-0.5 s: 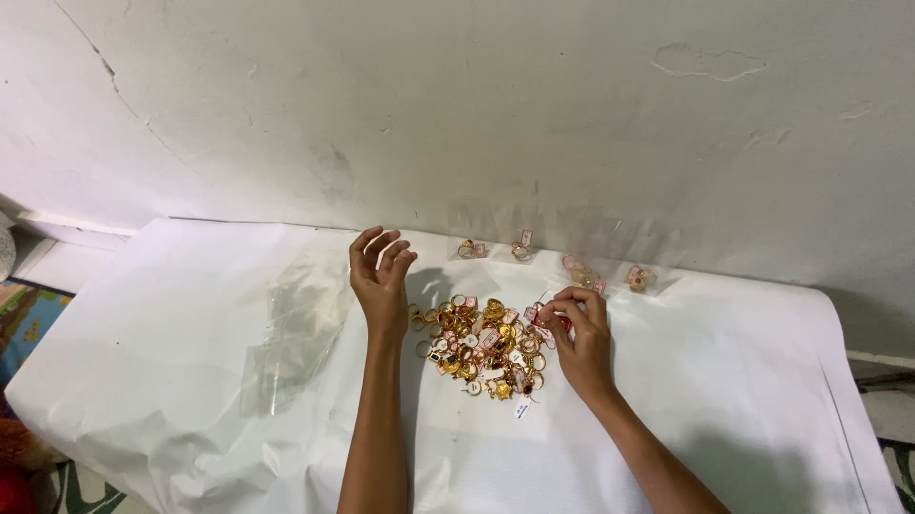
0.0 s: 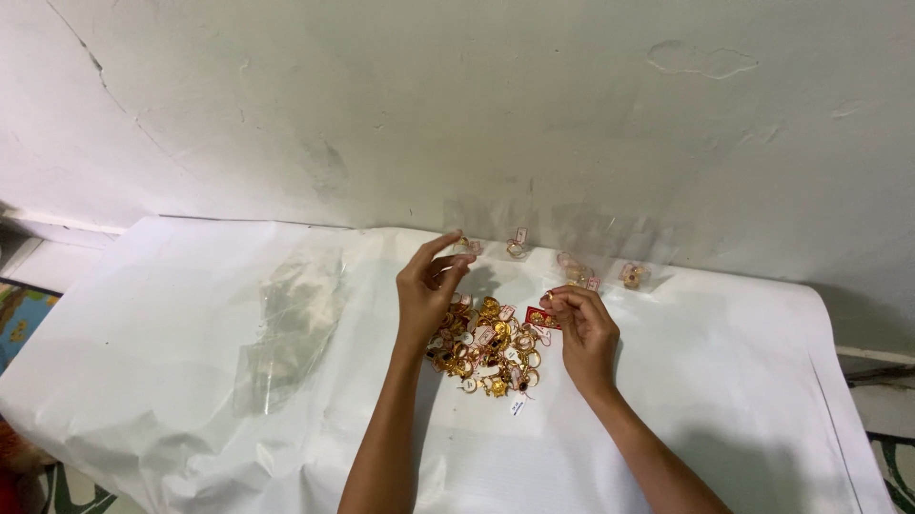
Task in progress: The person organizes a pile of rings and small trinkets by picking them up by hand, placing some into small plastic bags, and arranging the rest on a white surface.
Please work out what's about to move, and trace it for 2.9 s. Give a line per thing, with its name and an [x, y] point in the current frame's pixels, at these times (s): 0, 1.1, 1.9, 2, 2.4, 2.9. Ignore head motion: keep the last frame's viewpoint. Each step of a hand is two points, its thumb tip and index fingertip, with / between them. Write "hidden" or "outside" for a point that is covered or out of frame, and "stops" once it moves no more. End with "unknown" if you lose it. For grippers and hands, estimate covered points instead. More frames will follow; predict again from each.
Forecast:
small red and white jewelry card: [542, 317] [548, 338] stops
left hand: [465, 263]/[459, 234] [540, 320]/[539, 309] [528, 303]/[532, 299] [525, 305]/[529, 299] [516, 303]/[518, 302] [512, 300]/[514, 306]

